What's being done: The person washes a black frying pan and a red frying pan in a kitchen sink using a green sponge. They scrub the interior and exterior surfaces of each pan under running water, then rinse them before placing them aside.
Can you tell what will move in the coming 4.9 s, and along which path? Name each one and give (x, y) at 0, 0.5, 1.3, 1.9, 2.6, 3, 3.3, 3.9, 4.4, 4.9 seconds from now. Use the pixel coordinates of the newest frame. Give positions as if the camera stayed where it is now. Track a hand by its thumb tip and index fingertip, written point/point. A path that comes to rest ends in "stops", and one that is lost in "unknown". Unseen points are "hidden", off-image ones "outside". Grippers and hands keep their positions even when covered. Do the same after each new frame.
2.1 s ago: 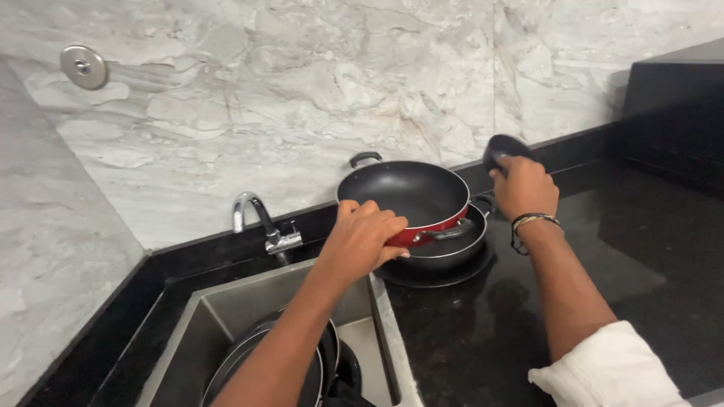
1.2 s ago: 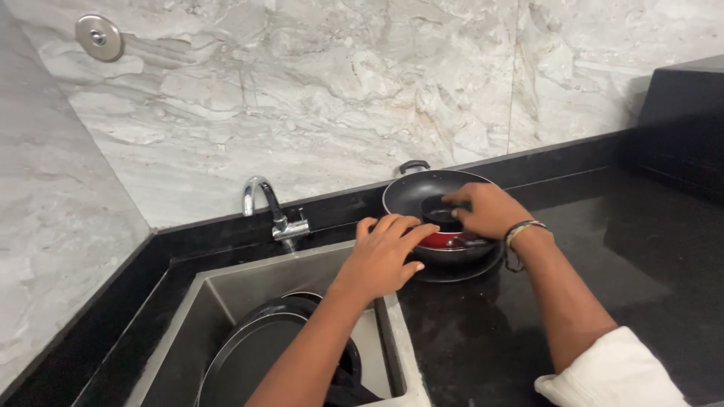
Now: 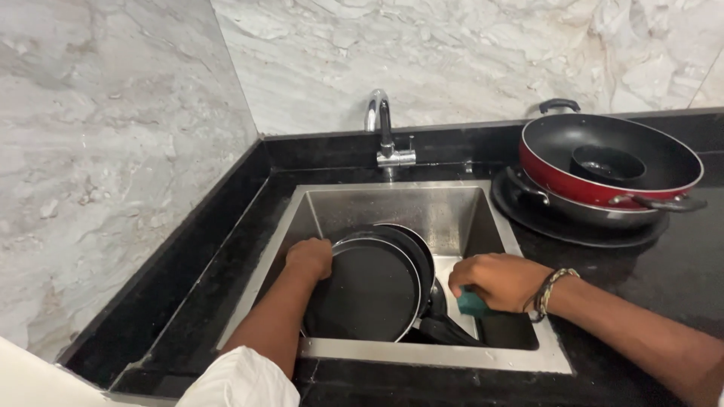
flat black frying pan: (360, 292) (364, 287) (365, 211) (368, 215) (425, 221) (440, 210) (442, 217) (439, 223) (451, 233) (454, 239)
green sponge: (472, 303) (480, 307) (492, 312) (491, 320) (463, 326) (454, 331) (459, 344) (520, 250) (490, 211) (398, 205)
left hand: (322, 264)/(323, 252) (332, 256)/(321, 240) (301, 165)/(292, 165) (310, 188)/(296, 215) (395, 217)/(395, 241) (431, 251)/(429, 270) (430, 269)/(431, 271) (380, 261)/(381, 259) (384, 267)/(385, 259) (386, 270)/(382, 267)
right hand: (475, 290)/(459, 293) (453, 342)/(454, 325) (434, 287)/(460, 294) (419, 280)/(445, 307) (407, 266)/(420, 304) (403, 273)/(438, 306) (404, 282)/(418, 313) (489, 230)/(480, 204) (483, 201)/(493, 177) (388, 233)/(391, 205)

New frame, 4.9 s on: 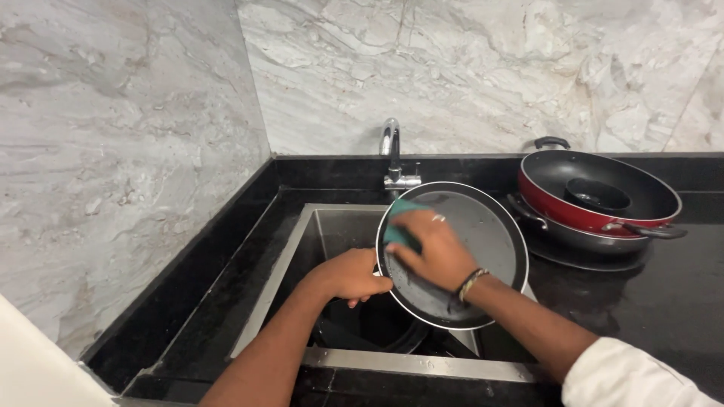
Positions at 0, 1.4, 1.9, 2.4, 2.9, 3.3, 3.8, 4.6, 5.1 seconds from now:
green sponge: (402, 223) (397, 253) (415, 206) (394, 238) (483, 212) (490, 310) (397, 315) (436, 219) (401, 302)
left hand: (387, 284)/(382, 281) (382, 287)/(383, 269) (381, 290)/(386, 277) (380, 284)/(382, 267) (380, 283)/(383, 266) (376, 289)/(388, 267) (382, 289)/(381, 277) (377, 286)/(382, 266) (374, 286)/(381, 272)
right hand: (391, 249)/(395, 223) (410, 281)/(388, 266) (424, 243)/(403, 212) (416, 265)/(387, 250) (480, 238)/(479, 209) (510, 317)/(495, 299) (421, 337)/(389, 295) (453, 243)/(429, 215) (421, 310)/(409, 310)

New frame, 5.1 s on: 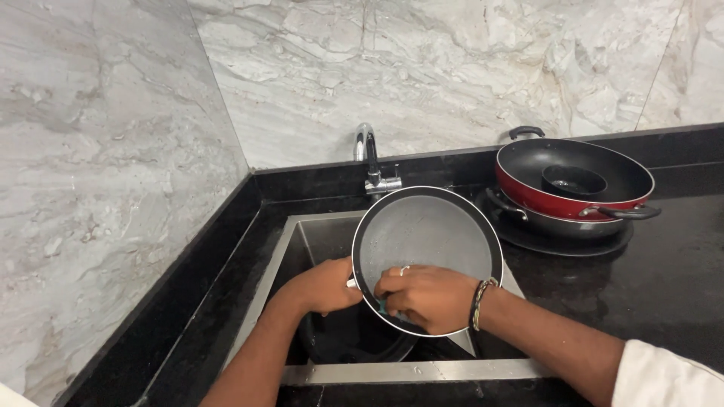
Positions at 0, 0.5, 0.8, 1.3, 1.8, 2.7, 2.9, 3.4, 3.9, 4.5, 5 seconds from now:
green sponge: (387, 308) (450, 243) (424, 245) (399, 314) (473, 252) (388, 222) (440, 224) (465, 330) (371, 290) (429, 218) (371, 277)
right hand: (407, 314)/(395, 315) (451, 240)/(443, 222) (441, 262)/(420, 246) (425, 327)/(409, 324) (490, 255)/(469, 242) (403, 243)/(388, 232) (452, 238)/(445, 224) (484, 332)/(459, 329) (400, 300)/(364, 277) (452, 244)/(428, 208) (391, 304)/(368, 279)

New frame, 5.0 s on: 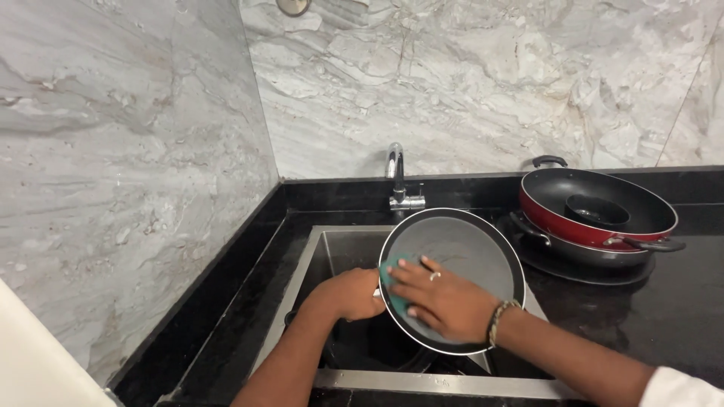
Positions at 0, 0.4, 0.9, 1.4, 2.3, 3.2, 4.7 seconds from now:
flat black frying pan: (451, 280) (451, 281) (447, 277) (443, 277) (452, 281) (418, 242) (422, 184)
green sponge: (394, 285) (451, 336) (416, 253) (454, 219) (391, 238) (470, 228) (413, 254)
left hand: (377, 301)/(382, 291) (378, 306)/(387, 292) (382, 298)/(386, 282) (372, 298)/(379, 280) (373, 297)/(372, 291) (358, 274)/(361, 249) (410, 272)/(398, 231)
right hand: (412, 312)/(391, 287) (466, 354)/(465, 350) (436, 279)/(415, 259) (452, 216)/(456, 193) (393, 264)/(374, 256) (471, 222)/(473, 214) (415, 248)/(418, 262)

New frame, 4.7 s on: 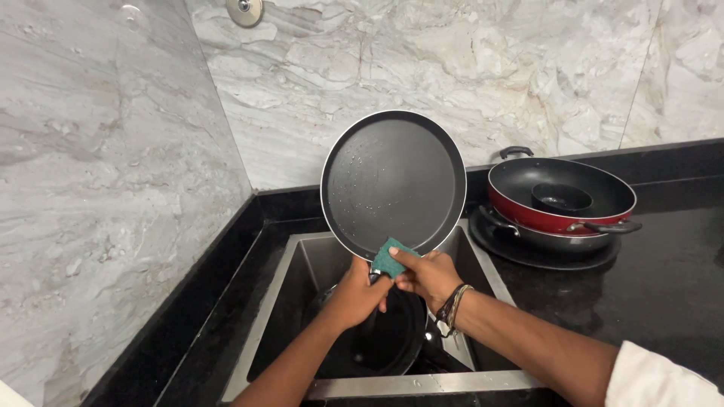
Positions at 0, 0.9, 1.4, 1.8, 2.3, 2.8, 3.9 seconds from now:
flat black frying pan: (394, 187) (391, 202) (402, 246) (432, 283) (444, 296) (446, 290) (439, 291)
green sponge: (393, 258) (437, 240) (462, 226) (449, 210) (366, 268) (365, 267) (416, 247)
left hand: (389, 276)/(375, 236) (359, 271)/(355, 236) (344, 300)/(354, 291) (355, 319)/(361, 314) (363, 319)/(367, 306) (365, 313)/(360, 306) (363, 312)/(371, 299)
right hand: (393, 251)/(398, 265) (440, 231)/(464, 203) (457, 222)/(474, 190) (449, 219)/(455, 185) (381, 252)/(366, 242) (383, 295)/(367, 272) (423, 255)/(411, 234)

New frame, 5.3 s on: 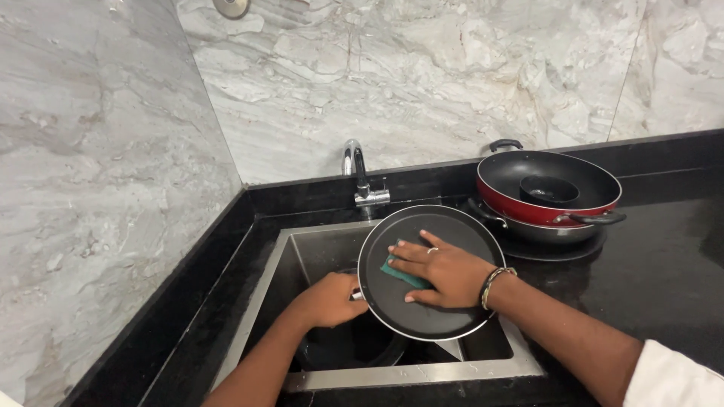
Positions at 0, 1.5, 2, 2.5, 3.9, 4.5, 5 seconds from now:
flat black frying pan: (432, 272) (437, 281) (442, 288) (442, 288) (431, 254) (444, 266) (447, 265)
green sponge: (403, 272) (417, 329) (435, 254) (382, 284) (410, 286) (410, 221) (390, 289)
left hand: (368, 304)/(373, 291) (353, 308)/(371, 290) (355, 306)/(369, 295) (356, 301)/(360, 293) (358, 287)/(358, 277) (365, 292)/(361, 292) (366, 290)/(361, 286)
right hand: (410, 300)/(392, 260) (433, 342)/(410, 329) (442, 273)/(434, 247) (393, 298)/(376, 269) (416, 309)/(400, 278) (412, 250)/(407, 223) (394, 293)/(386, 289)

